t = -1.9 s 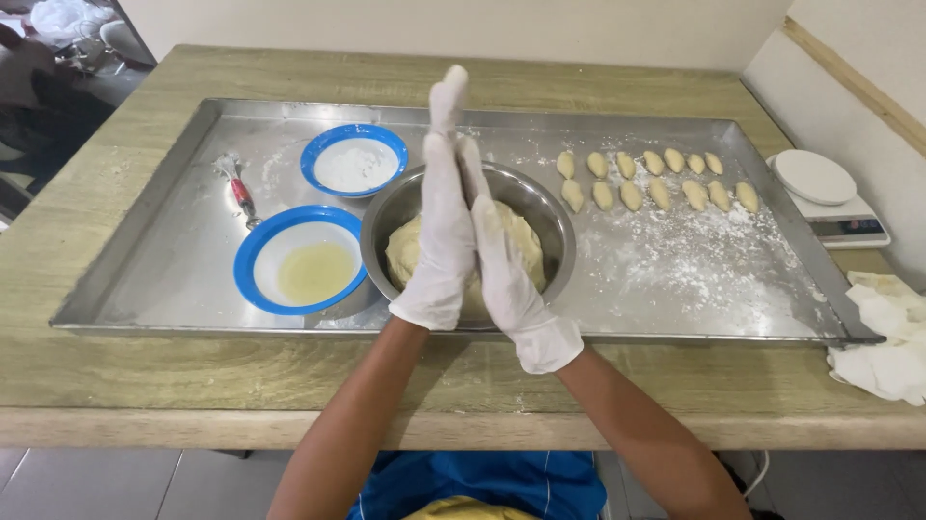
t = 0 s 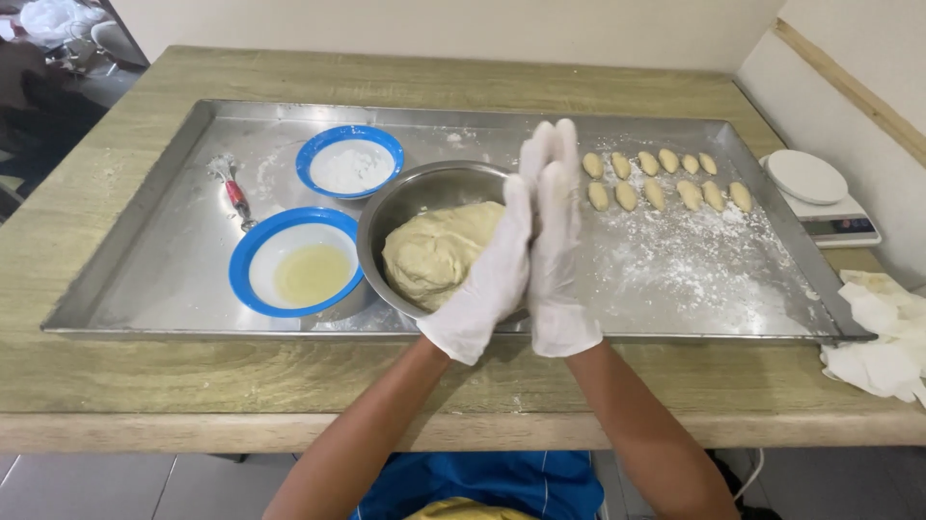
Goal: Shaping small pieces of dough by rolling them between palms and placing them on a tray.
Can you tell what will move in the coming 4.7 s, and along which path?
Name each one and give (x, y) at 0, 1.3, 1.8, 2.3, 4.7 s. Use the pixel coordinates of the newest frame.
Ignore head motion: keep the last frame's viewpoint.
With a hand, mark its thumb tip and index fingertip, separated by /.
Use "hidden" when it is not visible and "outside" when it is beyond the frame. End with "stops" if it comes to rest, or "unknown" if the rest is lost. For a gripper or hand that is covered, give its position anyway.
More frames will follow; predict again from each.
small dough piece: hidden (593, 232) (439, 219) (551, 226) hidden
left hand: (501, 181)/(519, 126) (633, 167)/(658, 128) (372, 171)/(367, 97) (473, 193)/(466, 118) (420, 151)/(424, 94)
right hand: (548, 181)/(574, 128) (552, 208)/(646, 143) (450, 231)/(445, 168) (584, 176)/(561, 140) (480, 208)/(483, 154)

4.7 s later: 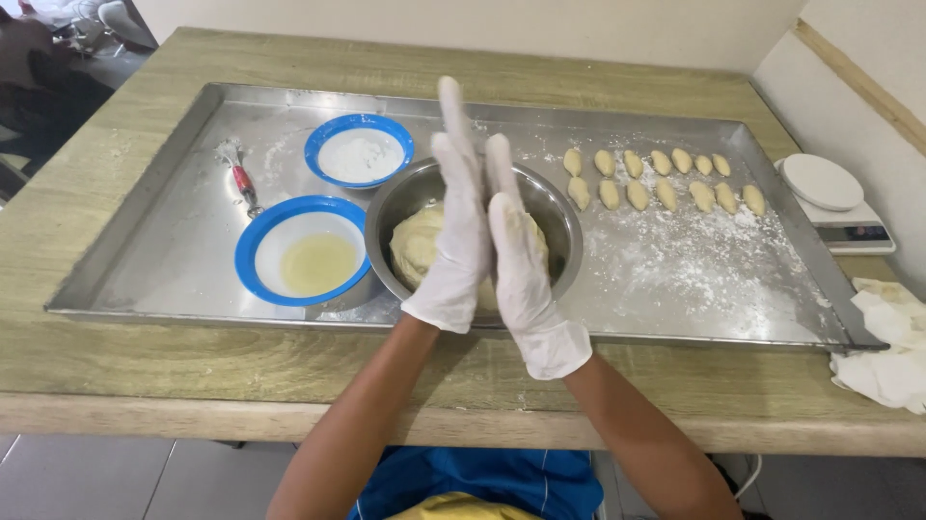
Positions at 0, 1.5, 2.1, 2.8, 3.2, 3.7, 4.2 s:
left hand: (441, 141)/(444, 84) (458, 170)/(448, 95) (553, 203)/(573, 140) (390, 128)/(395, 69) (513, 127)/(505, 62) (527, 148)/(532, 78) (434, 123)/(454, 68)
right hand: (499, 203)/(502, 147) (550, 179)/(528, 121) (632, 161)/(622, 111) (465, 220)/(473, 153) (577, 145)/(540, 89) (518, 178)/(546, 114) (471, 200)/(478, 132)

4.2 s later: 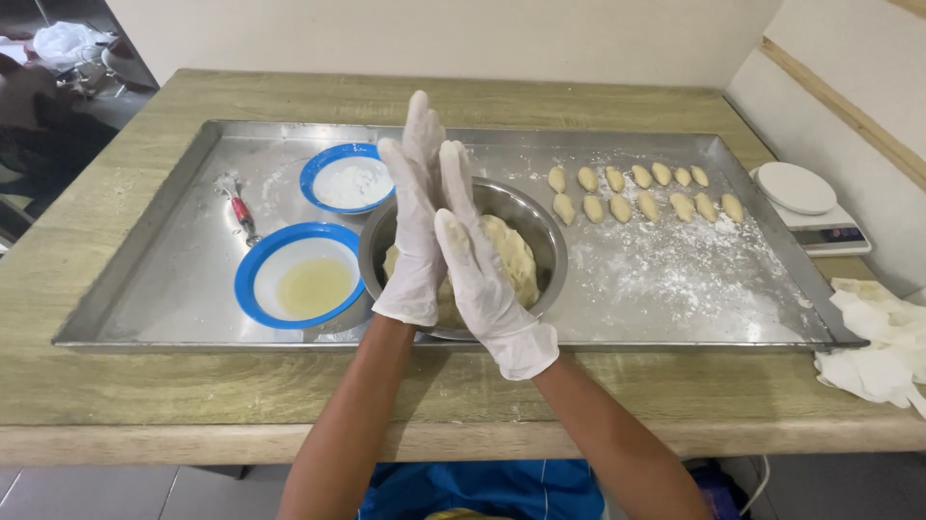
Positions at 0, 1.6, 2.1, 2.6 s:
left hand: (414, 150)/(432, 99) (453, 183)/(461, 118) (551, 205)/(561, 135) (379, 154)/(385, 96)
right hand: (451, 218)/(457, 155) (562, 154)/(562, 115) (578, 171)/(593, 131) (449, 214)/(444, 160)

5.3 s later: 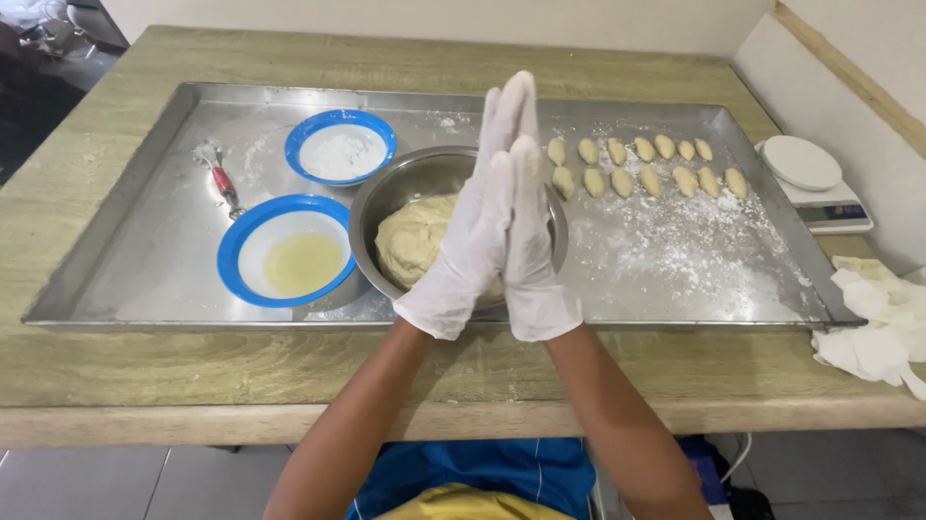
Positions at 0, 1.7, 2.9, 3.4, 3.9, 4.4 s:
small dough piece: hidden (526, 205) (439, 198) (488, 200) (537, 202) hidden
left hand: (504, 162)/(514, 89) (481, 136)/(544, 100) (378, 119)/(398, 55) (436, 133)/(454, 79) (498, 174)/(543, 128) (466, 167)/(499, 102)
right hand: (596, 187)/(621, 150) (565, 155)/(576, 102) (443, 203)/(445, 138) (510, 167)/(493, 115) (611, 138)/(560, 112) (506, 165)/(522, 110)

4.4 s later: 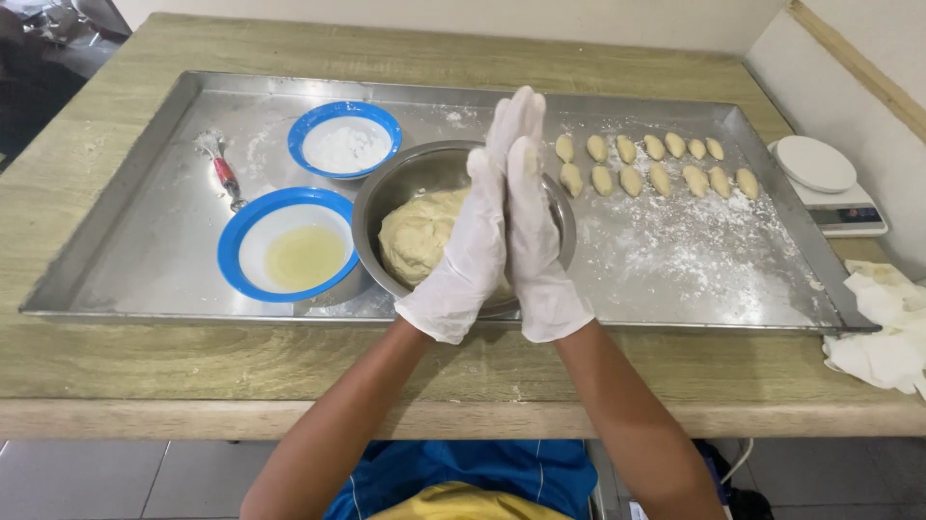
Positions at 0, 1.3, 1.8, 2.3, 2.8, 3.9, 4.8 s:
small dough piece: hidden (547, 195) (519, 193) (495, 192) (539, 187) (495, 194) hidden
left hand: (481, 160)/(515, 92) (445, 174)/(465, 101) (389, 114)/(415, 51) (423, 134)/(460, 81) (530, 174)/(534, 111) (403, 143)/(455, 80) (419, 131)/(444, 62)
right hand: (517, 158)/(536, 100) (564, 127)/(542, 80) (474, 184)/(466, 125) (526, 135)/(486, 82) (577, 127)/(583, 88) (534, 136)/(500, 88) (466, 180)/(484, 124)

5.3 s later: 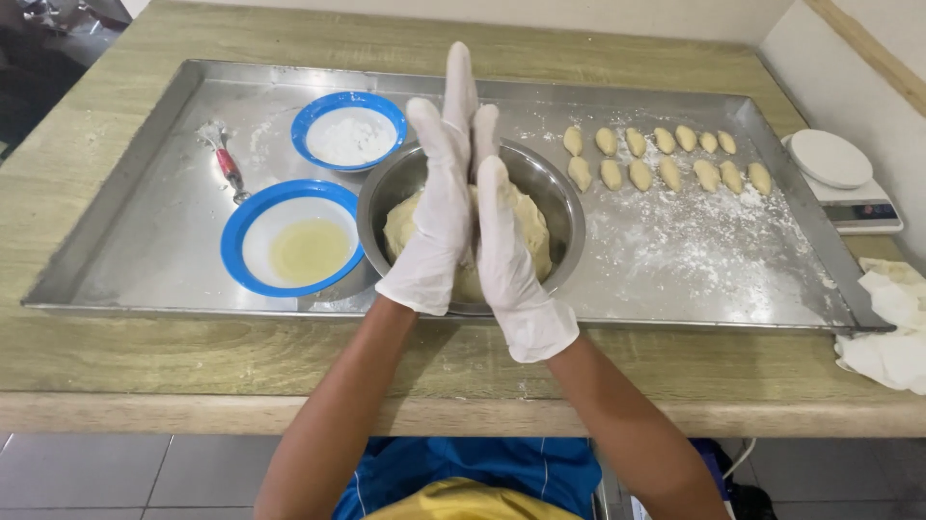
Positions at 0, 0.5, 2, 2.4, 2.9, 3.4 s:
small dough piece: hidden (571, 191) hidden hidden (432, 195) hidden
left hand: (337, 124)/(401, 45) (575, 198)/(585, 123) (563, 188)/(566, 106) (455, 131)/(485, 68) (314, 115)/(318, 42) (569, 194)/(575, 128)
right hand: (505, 161)/(482, 110) (630, 103)/(588, 81) (592, 123)/(588, 87) (517, 146)/(500, 99) (447, 202)/(441, 138) (657, 120)/(657, 84)

